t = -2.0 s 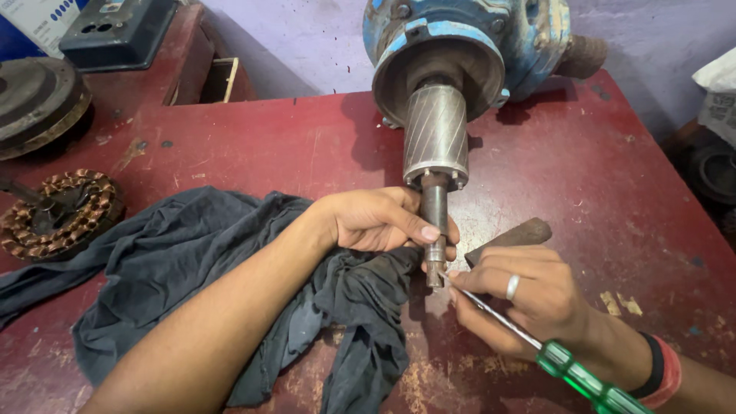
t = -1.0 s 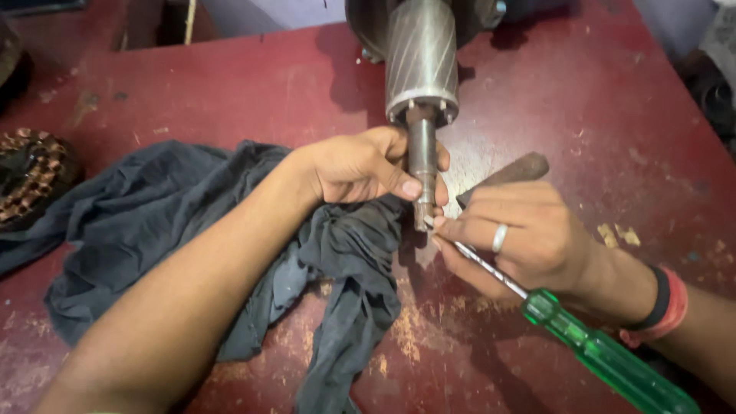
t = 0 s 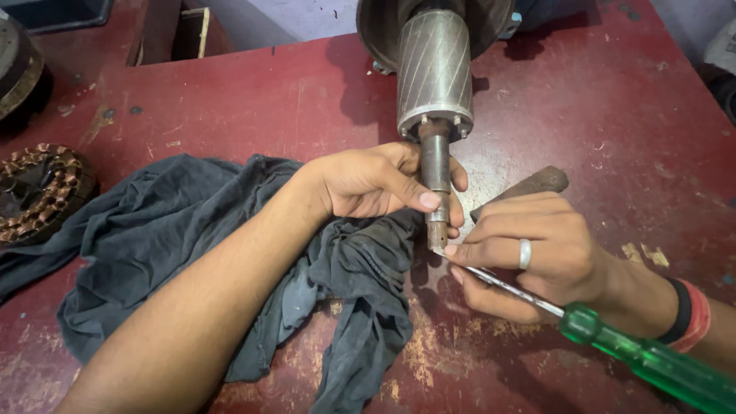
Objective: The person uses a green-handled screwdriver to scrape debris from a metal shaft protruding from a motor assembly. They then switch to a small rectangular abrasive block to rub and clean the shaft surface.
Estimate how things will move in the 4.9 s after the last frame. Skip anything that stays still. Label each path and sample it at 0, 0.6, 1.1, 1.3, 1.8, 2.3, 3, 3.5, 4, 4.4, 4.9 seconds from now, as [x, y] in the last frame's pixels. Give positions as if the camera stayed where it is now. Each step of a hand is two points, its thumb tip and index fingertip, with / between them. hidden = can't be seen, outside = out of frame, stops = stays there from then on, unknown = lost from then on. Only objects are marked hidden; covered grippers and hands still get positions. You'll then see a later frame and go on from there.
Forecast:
green-handled screwdriver: [578, 323] [563, 308] [567, 299] [567, 300] [576, 280] [577, 274] [572, 291] [581, 287] [576, 291] [583, 282] [579, 281]
left hand: [433, 203]/[463, 183] [431, 195]/[459, 179] [430, 197]/[454, 177] [431, 198]/[453, 179] [430, 199]/[452, 179] [429, 200]/[452, 178] [435, 199]/[440, 198] [442, 196]/[438, 196] [435, 184]/[454, 171] [435, 184]/[453, 176] [427, 178]/[460, 178]
right hand: [461, 266]/[457, 253] [452, 242]/[452, 233] [450, 241]/[451, 237] [452, 246]/[451, 240] [454, 242]/[456, 240] [453, 243]/[457, 243] [450, 250]/[455, 250] [455, 253]/[458, 254] [453, 254]/[455, 252] [457, 246]/[461, 251] [452, 245]/[458, 250]

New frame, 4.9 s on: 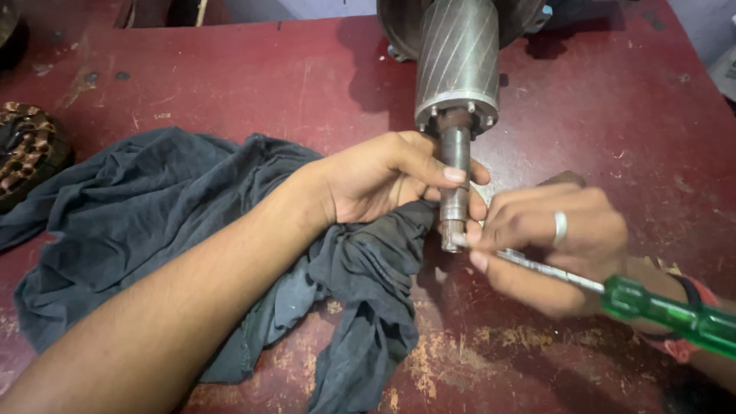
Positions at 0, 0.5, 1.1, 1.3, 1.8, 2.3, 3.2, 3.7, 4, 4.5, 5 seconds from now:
green-handled screwdriver: [622, 297] [619, 300] [622, 298] [624, 304] [626, 295] [623, 289] [625, 276] [634, 296] [628, 271] [631, 275] [633, 278]
left hand: [455, 175]/[487, 178] [459, 178]/[475, 184] [462, 176]/[478, 182] [461, 174]/[478, 181] [460, 175]/[480, 180] [459, 174]/[480, 178] [462, 177]/[472, 192] [462, 176]/[474, 186] stops
right hand: [478, 249]/[485, 255] [478, 254]/[491, 264] [479, 257]/[479, 256] [479, 255]/[484, 255] [480, 248]/[485, 251] [477, 251]/[486, 250] [481, 238]/[484, 239] [485, 248]/[491, 257] [482, 237]/[485, 239] [482, 250]/[489, 256] [478, 250]/[489, 258]

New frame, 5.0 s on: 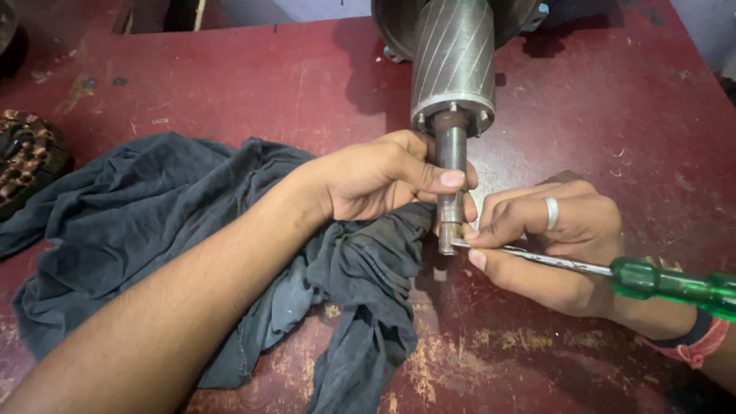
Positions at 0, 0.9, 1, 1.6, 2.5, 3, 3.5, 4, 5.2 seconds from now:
green-handled screwdriver: [630, 277] [622, 269] [623, 277] [626, 278] [627, 248] [622, 268] [631, 296] [624, 298] [603, 306]
left hand: [456, 175]/[473, 184] [453, 185]/[474, 189] [454, 186]/[475, 190] [455, 194]/[469, 199] [458, 193]/[457, 199] [464, 189]/[456, 201] [455, 184]/[467, 194] [456, 186]/[466, 196] [463, 169]/[462, 198]
right hand: [476, 251]/[486, 259] [475, 243]/[479, 241] [474, 248]/[480, 248] [472, 257]/[486, 259] [475, 236]/[473, 233] [472, 250]/[473, 247] [474, 245]/[492, 248] [477, 246]/[490, 241] [462, 238]/[475, 230]

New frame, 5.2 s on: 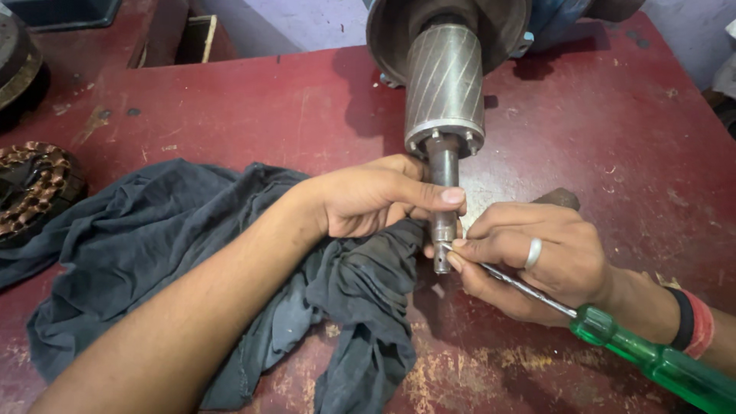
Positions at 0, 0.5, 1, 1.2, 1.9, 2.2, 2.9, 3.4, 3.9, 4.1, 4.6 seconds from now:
green-handled screwdriver: [592, 324] [648, 277] [674, 203] [650, 209] [679, 319] [666, 336] [730, 196] [660, 174] [612, 189] [605, 194] [579, 195]
dark grey cloth: [224, 237] [224, 237] [224, 237] [224, 237] [237, 261] [242, 273] [244, 252] [249, 250] [253, 264] [247, 256] [250, 264]
metal rotor with shaft: [444, 135] [444, 138] [459, 133] [461, 136] [470, 138] [470, 138] [470, 138] [471, 129] [469, 131] [466, 133] [465, 135]
left hand: [455, 193]/[456, 220] [456, 201]/[456, 215] [476, 201]/[467, 216] [466, 218]/[410, 204] [404, 211]/[383, 189] [494, 316]/[492, 242] [385, 227]/[391, 252] [452, 254]/[447, 245] [486, 248]/[483, 256] [454, 258]/[451, 260] [465, 254]/[469, 246]
right hand: [457, 258]/[469, 252] [508, 211]/[515, 228] [551, 144]/[550, 179] [530, 149]/[534, 176] [505, 237]/[504, 245] [514, 255]/[498, 275] [634, 115]/[645, 99] [590, 135]/[565, 136] [557, 160]/[532, 160] [549, 167]/[528, 168] [528, 172]/[507, 176]

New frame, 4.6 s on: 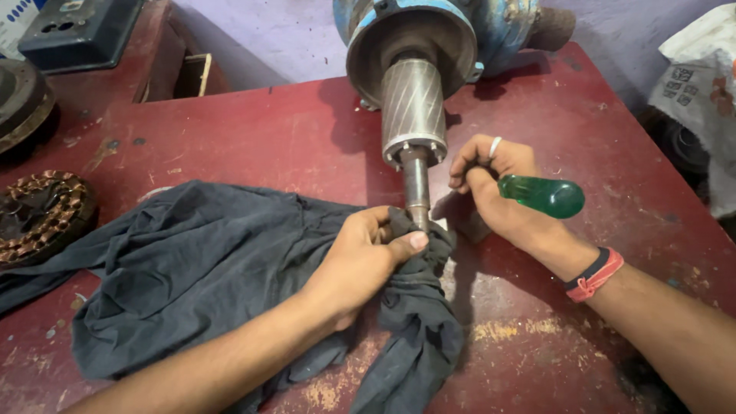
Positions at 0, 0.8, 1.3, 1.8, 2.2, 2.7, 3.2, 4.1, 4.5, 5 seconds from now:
green-handled screwdriver: [512, 187] [515, 187] [517, 188] [505, 191] [504, 193] [502, 199] [506, 208] [505, 203] [505, 205] [587, 219]
left hand: [426, 236]/[429, 232] [415, 235]/[426, 229] [417, 244]/[431, 203] [436, 238]/[415, 209] [423, 239]/[426, 215] [417, 242]/[442, 222] [381, 232]/[435, 209] [435, 243]/[433, 220] [433, 240]/[448, 221] [371, 257]/[397, 234]
right hand: [474, 173]/[458, 177] [471, 174]/[457, 177] [471, 178]/[457, 182] [464, 182]/[450, 186] [462, 186]/[449, 190] [460, 191]/[446, 196] [463, 194]/[449, 199] [461, 195]/[448, 199] [463, 194]/[449, 200] [497, 167]/[502, 147]

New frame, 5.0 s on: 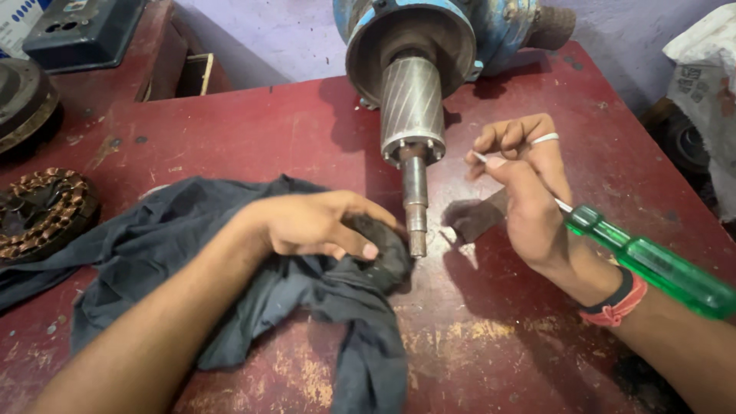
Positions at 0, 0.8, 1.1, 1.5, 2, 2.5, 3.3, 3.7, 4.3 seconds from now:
green-handled screwdriver: [584, 220] [534, 302] [563, 318] [556, 308] [544, 288] [543, 274] [548, 276] [545, 272] [547, 268]
dark grey cloth: [247, 265] [242, 244] stops
left hand: [370, 256]/[396, 234] [411, 187]/[435, 188] [406, 192]/[430, 190] [414, 200]/[430, 193] stops
right hand: [495, 167]/[500, 147] [430, 256]/[436, 248] [457, 274]/[456, 264] [453, 271]/[453, 253] [440, 258]/[442, 247] [438, 253]/[442, 247] stops

